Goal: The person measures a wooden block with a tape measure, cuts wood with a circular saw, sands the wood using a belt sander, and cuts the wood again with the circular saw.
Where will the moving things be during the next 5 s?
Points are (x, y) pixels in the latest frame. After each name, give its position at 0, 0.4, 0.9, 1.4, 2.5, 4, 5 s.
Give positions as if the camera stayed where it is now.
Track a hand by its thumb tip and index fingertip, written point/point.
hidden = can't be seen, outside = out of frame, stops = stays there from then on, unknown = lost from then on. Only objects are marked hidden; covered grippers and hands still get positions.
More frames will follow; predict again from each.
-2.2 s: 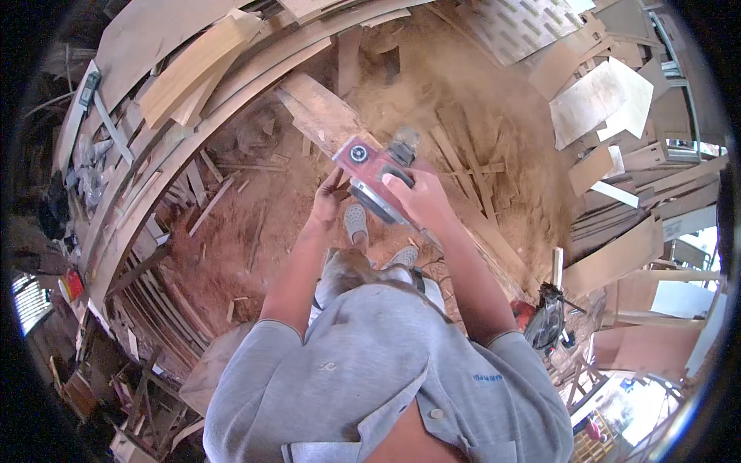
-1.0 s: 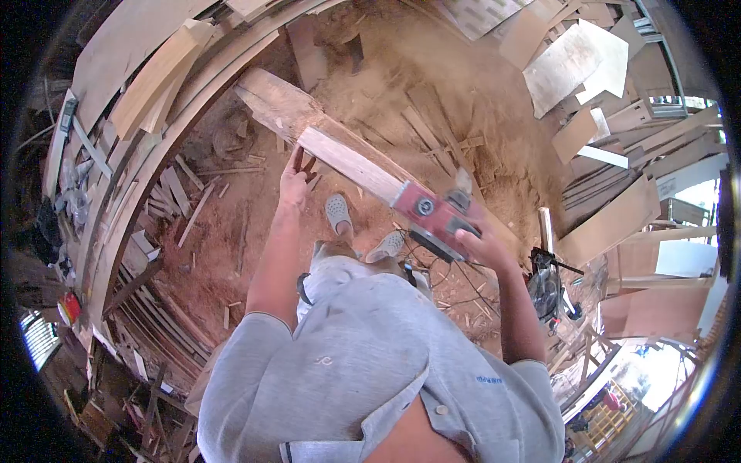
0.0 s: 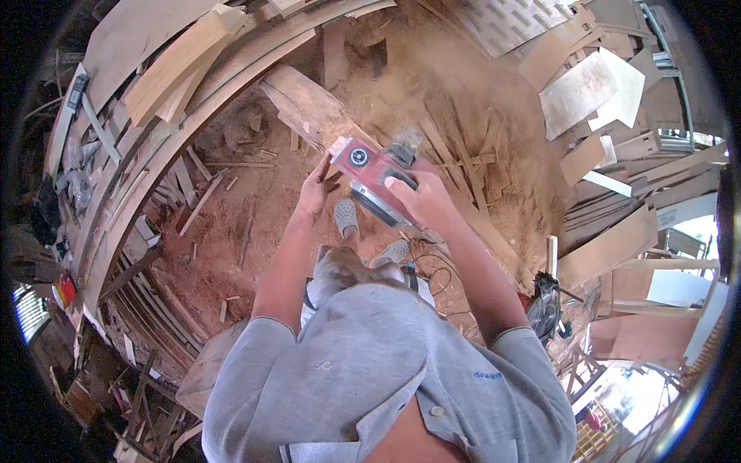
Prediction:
red belt sander: (377, 174) (345, 148) (352, 136) (484, 250) (483, 366) (552, 374) (559, 358)
left hand: (332, 183)/(330, 153) (331, 181)/(335, 160) (329, 178)/(329, 155) (348, 146)/(336, 145) (428, 274)/(440, 242) (531, 352)/(540, 339) (530, 347)/(540, 337)
right hand: (391, 184)/(397, 184) (347, 146)/(359, 154) (369, 137)/(367, 153) (508, 274)/(491, 270) (488, 399)/(484, 383) (563, 380)/(558, 376) (549, 370)/(547, 368)

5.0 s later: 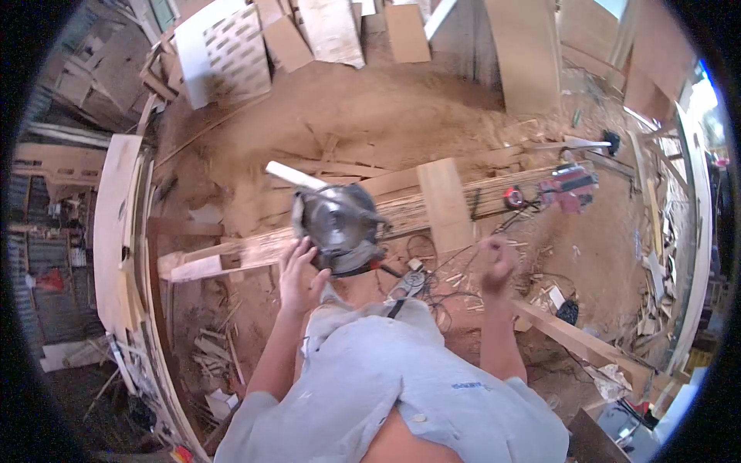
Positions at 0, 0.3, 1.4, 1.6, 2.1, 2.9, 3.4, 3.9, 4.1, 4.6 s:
red and grey circular saw: (339, 229) (341, 227) (344, 194) (325, 189) (237, 263) (228, 281) (246, 274) (241, 268) (240, 269) (236, 273)
left hand: (327, 271)/(314, 250) (306, 272)/(306, 253) (218, 284)/(198, 263) (220, 286)/(201, 265) (216, 284)/(222, 278) (218, 288)/(225, 286) (220, 287)/(227, 286) (217, 282)/(223, 283) stops
right hand: (487, 244)/(488, 243) (346, 300)/(345, 291) (313, 240)/(310, 217) (295, 227)/(301, 211) (226, 290)/(224, 270) (215, 302)/(215, 285) (208, 302)/(220, 282) (204, 293)/(213, 276) stops

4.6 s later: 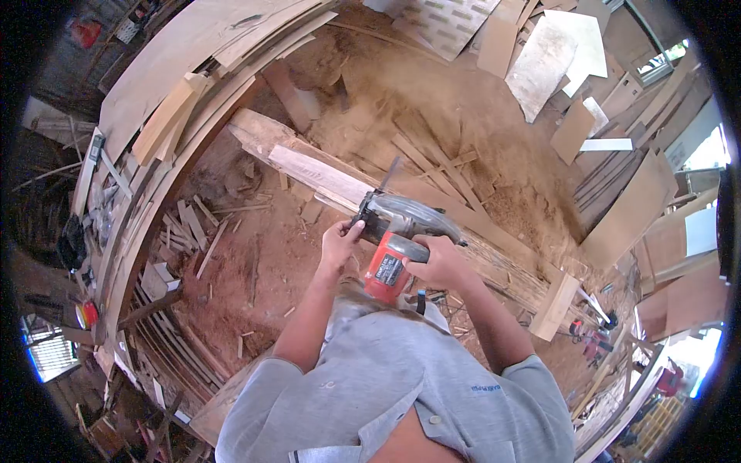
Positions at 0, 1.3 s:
left hand: (361, 223)/(360, 226) (390, 273)/(384, 259)

